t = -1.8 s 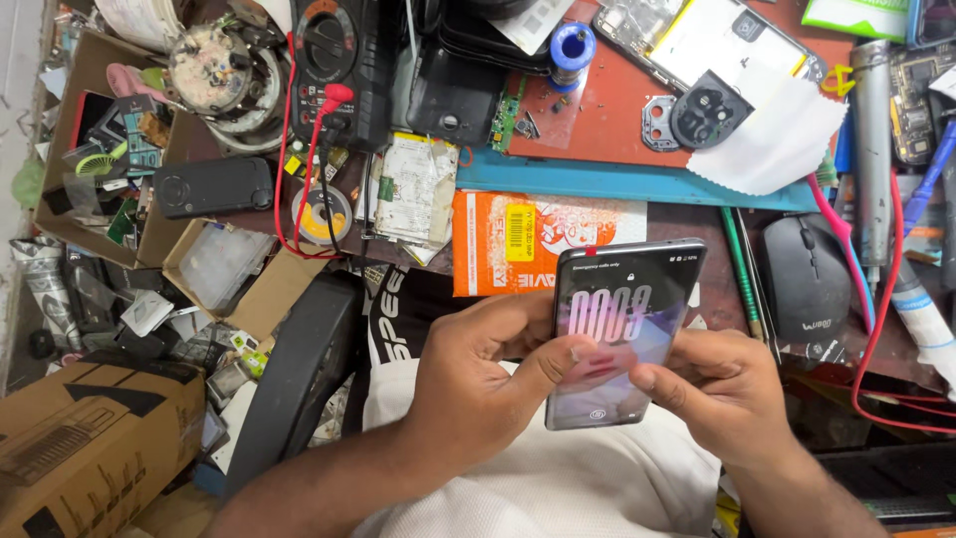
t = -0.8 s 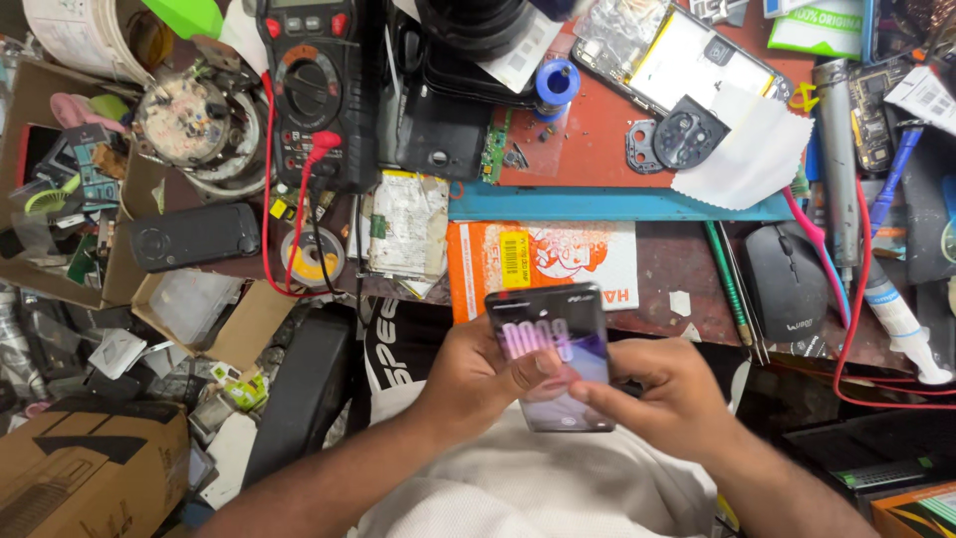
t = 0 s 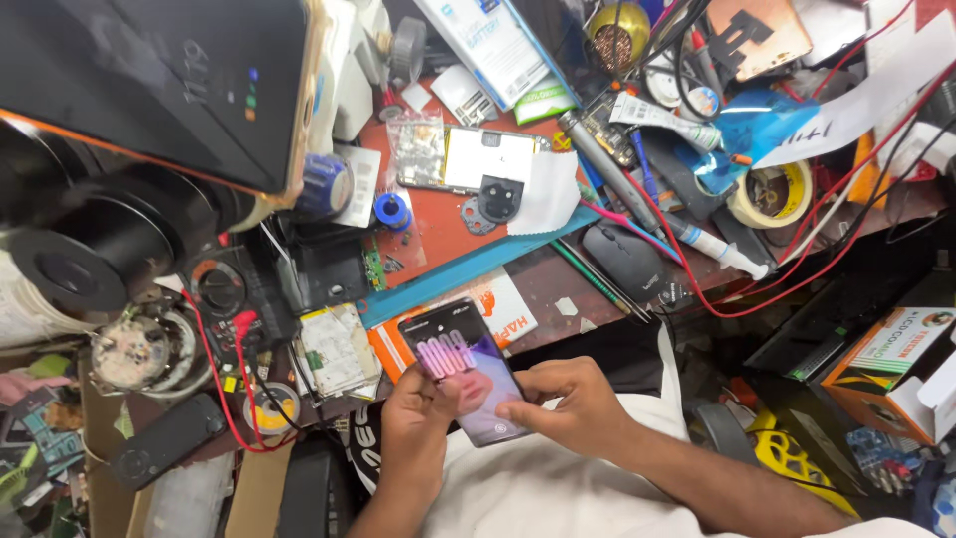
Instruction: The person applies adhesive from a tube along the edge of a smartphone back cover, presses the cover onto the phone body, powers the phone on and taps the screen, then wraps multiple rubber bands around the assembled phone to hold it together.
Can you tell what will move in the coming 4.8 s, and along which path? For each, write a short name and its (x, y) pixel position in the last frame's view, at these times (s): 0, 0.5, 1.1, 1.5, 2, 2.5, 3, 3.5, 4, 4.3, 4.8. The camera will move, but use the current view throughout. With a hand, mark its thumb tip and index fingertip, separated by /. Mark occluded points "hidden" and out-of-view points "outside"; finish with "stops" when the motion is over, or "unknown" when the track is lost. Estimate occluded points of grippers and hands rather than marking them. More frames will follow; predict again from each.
black smartphone: (465, 372) (449, 360) (505, 353) (476, 359) (520, 358) (507, 336) (508, 368) (480, 386) (328, 395) (253, 416) (466, 416)
yellow rubber band: (560, 140) (564, 129) (498, 264) (491, 281) (543, 277) (550, 274) (527, 319) (508, 382) (414, 437) (402, 389) (464, 350)
left hand: (447, 380)/(456, 367) (423, 339)/(434, 329) (468, 274)/(495, 280) (453, 279)/(477, 297) (489, 269)/(513, 285) (497, 306)/(483, 305) (502, 336)/(490, 327) (472, 343)/(466, 337) (200, 375)/(240, 375) (96, 426)/(137, 380) (464, 505)/(429, 455)
right hand: (502, 417)/(499, 393) (569, 142)/(577, 127) (517, 276)/(520, 258) (521, 273)/(518, 278) (583, 275)/(559, 271) (546, 346)/(521, 244) (519, 359)/(506, 309) (528, 436)/(532, 400) (600, 492)/(573, 460) (618, 320)/(619, 350) (524, 293)/(476, 335)

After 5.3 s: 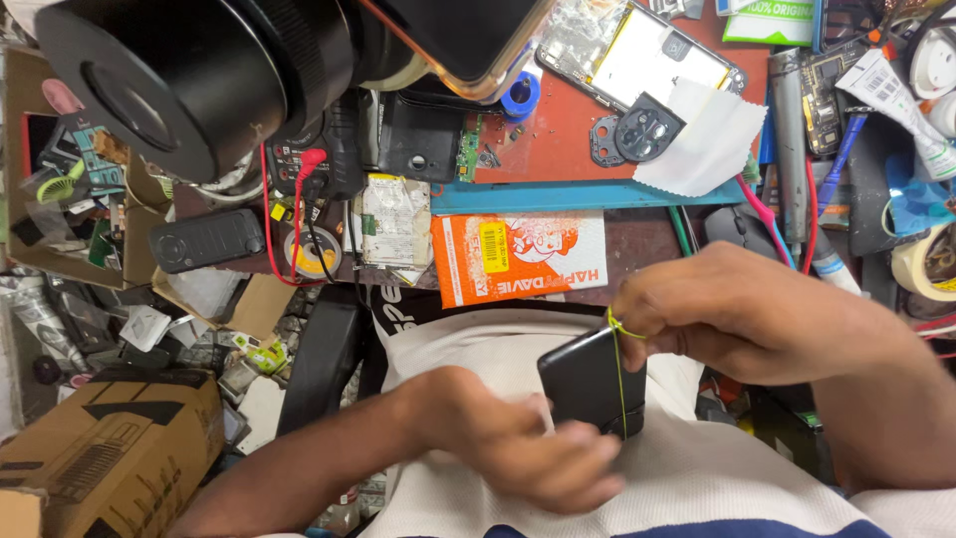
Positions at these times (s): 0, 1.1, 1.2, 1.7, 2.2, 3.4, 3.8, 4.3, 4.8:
black smartphone: (595, 384) (593, 408) (591, 411) (576, 414) (623, 406) (570, 401) (568, 395) (593, 344) (597, 343)
yellow rubber band: (617, 344) (615, 378) (617, 380) (605, 382) (614, 398) (563, 360) (555, 354) (573, 280) (568, 283)
left hand: (569, 443)/(599, 438) (549, 516)/(602, 362) (548, 518)/(596, 370) (566, 530)/(584, 383) (639, 482)/(616, 377) (513, 270)/(550, 321) (508, 265)/(522, 319) (571, 273)/(576, 248) (556, 271)/(582, 249)
right hand: (667, 337)/(635, 335) (669, 403)/(636, 411) (661, 406)/(640, 408) (635, 431)/(686, 445) (581, 476)/(615, 448) (655, 353)/(603, 340) (630, 345)/(589, 332) (645, 262)/(582, 266) (643, 266)/(583, 258)

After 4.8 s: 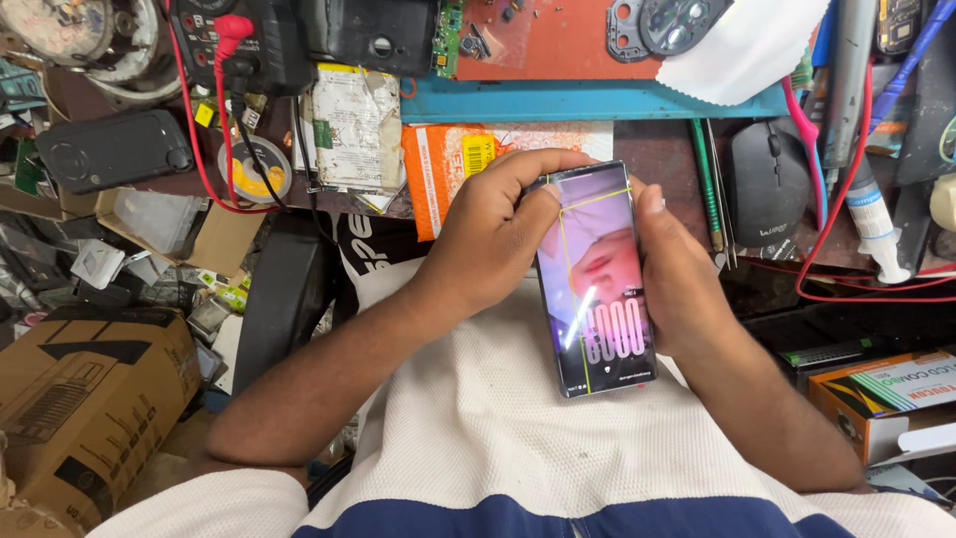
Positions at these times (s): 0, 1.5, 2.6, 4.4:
black smartphone: (595, 279) (496, 226) (496, 234) (438, 186)
yellow rubber band: (565, 209) (495, 157) (508, 170) (439, 148)
left hand: (552, 194)/(583, 167) (526, 239)/(503, 172) (537, 262)/(515, 188) (469, 221)/(451, 147)
right hand: (657, 189)/(582, 181) (677, 102)/(695, 32) outside unknown

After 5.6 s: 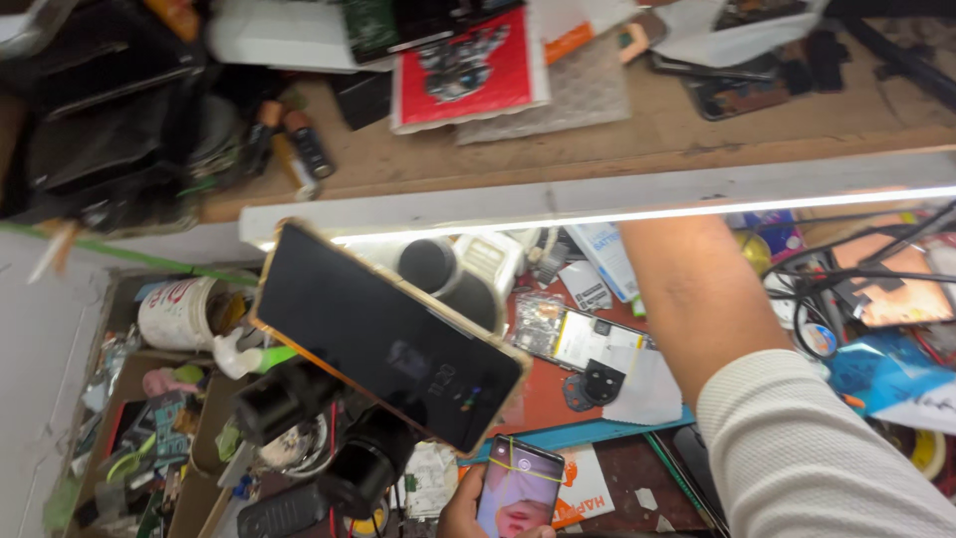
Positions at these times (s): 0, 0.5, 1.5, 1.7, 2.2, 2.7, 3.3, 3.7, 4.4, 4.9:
black smartphone: (520, 490) (507, 510) outside outside outside outside outside outside outside outside
yellow rubber band: (514, 468) (498, 487) (516, 507) (530, 532) outside (636, 535) outside outside (565, 536) (557, 521)
large bunch of orange rubber bands: hidden hidden hidden (682, 272) (658, 508) (636, 487) (585, 504) (607, 500) (631, 475) (570, 482)
small bunch of orange rubber bands: hidden hidden hidden hidden hidden hidden (664, 474) (624, 469) (601, 468) (604, 473)
left hand: (543, 514)/(518, 461) outside/(500, 490) (499, 522)/(515, 512) (497, 504)/(536, 517) outside/(629, 496) (598, 506)/(617, 502) (548, 505)/(571, 508) (558, 488)/(580, 485) (552, 488)/(578, 496) (543, 488)/(568, 494)

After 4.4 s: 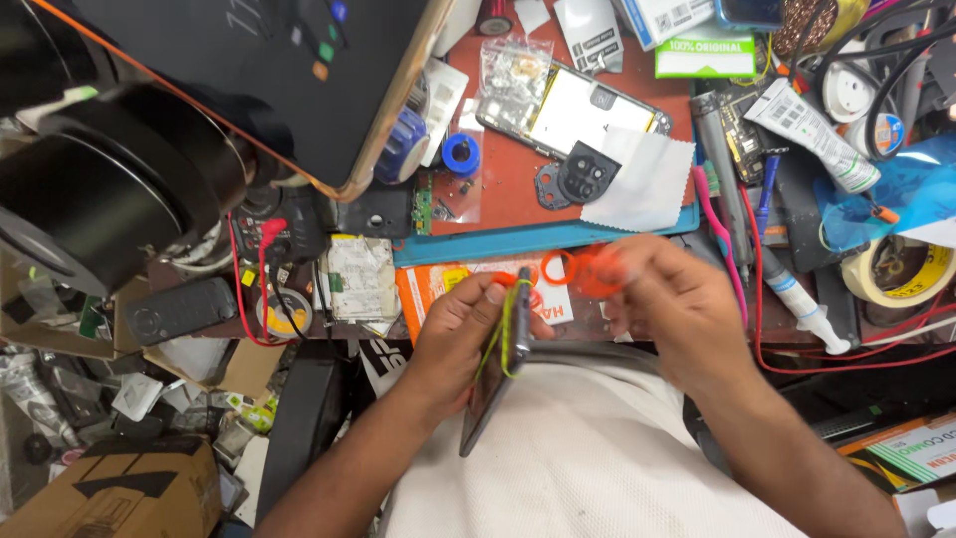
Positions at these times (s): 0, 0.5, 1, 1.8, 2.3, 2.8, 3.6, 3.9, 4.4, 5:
black smartphone: (497, 363) (491, 355) (534, 375) (499, 335) (467, 342) (442, 359) (523, 400) (554, 389) (573, 378) (577, 372)
yellow rubber band: (505, 332) (498, 318) (555, 329) (502, 306) (464, 316) (433, 313) (529, 361) (570, 355) (583, 342) (585, 335)
large bunch of orange rubber bands: (593, 272) (519, 279) (564, 273) hidden hidden hidden hidden hidden hidden hidden
single orange rubber band: hidden hidden hidden hidden hidden hidden hidden hidden (581, 295) (651, 275)
left hand: (496, 283)/(526, 293) (486, 284)/(515, 292) (542, 294)/(561, 273) (488, 283)/(515, 294) (440, 293)/(465, 289) (417, 312)/(440, 298) (519, 325)/(542, 337) (557, 322)/(565, 302) (555, 312)/(563, 305) (552, 308)/(544, 271)
right hand: (634, 266)/(611, 274) (571, 298)/(578, 267) (586, 283)/(577, 261) unknown

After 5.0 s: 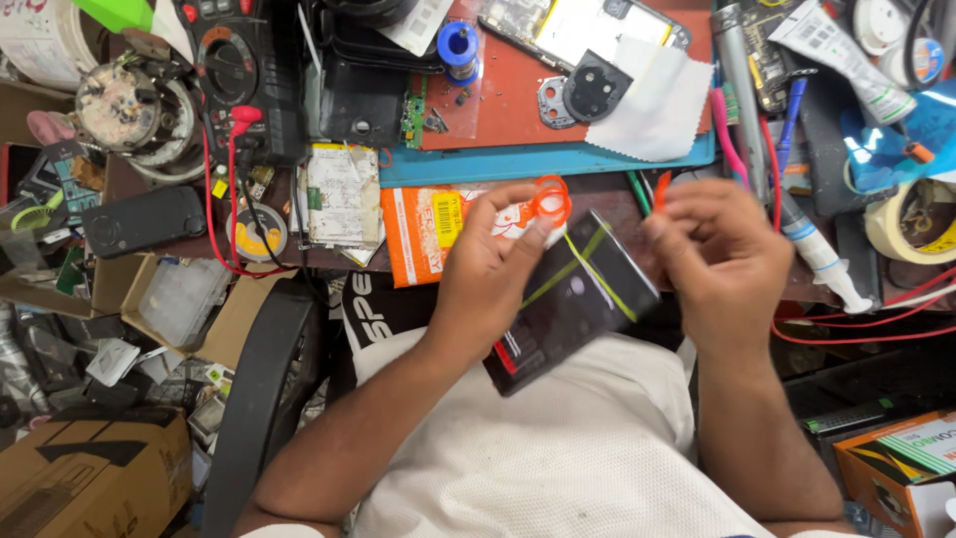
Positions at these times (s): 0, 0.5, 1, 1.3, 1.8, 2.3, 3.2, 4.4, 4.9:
black smartphone: (571, 303) (489, 348) (538, 348) (507, 334) (524, 371) (499, 358) (281, 280) (550, 463) (557, 457)
yellow rubber band: (583, 262) (502, 313) (521, 292) (486, 291) (510, 344) (469, 328) (225, 299) (535, 460) (534, 463)
single orange rubber band: (660, 191) (651, 249) (660, 285) (622, 335) (568, 346) (527, 372) (417, 337) (586, 411) (595, 426)
left hand: (547, 226)/(541, 192) (500, 271)/(519, 291) (527, 304)/(538, 279) (502, 306)/(498, 280) (529, 359)/(520, 334) (524, 340)/(523, 319) (155, 225)/(222, 190) (516, 527)/(563, 371) (499, 533)/(599, 389)
right hand: (656, 222)/(665, 216) (808, 203)/(773, 242) (655, 278)/(646, 266) (608, 407)/(603, 278) (532, 386)/(547, 322) (518, 429)/(535, 388) (706, 415)/(674, 435) (614, 438)/(614, 440) (579, 481)/(598, 464)

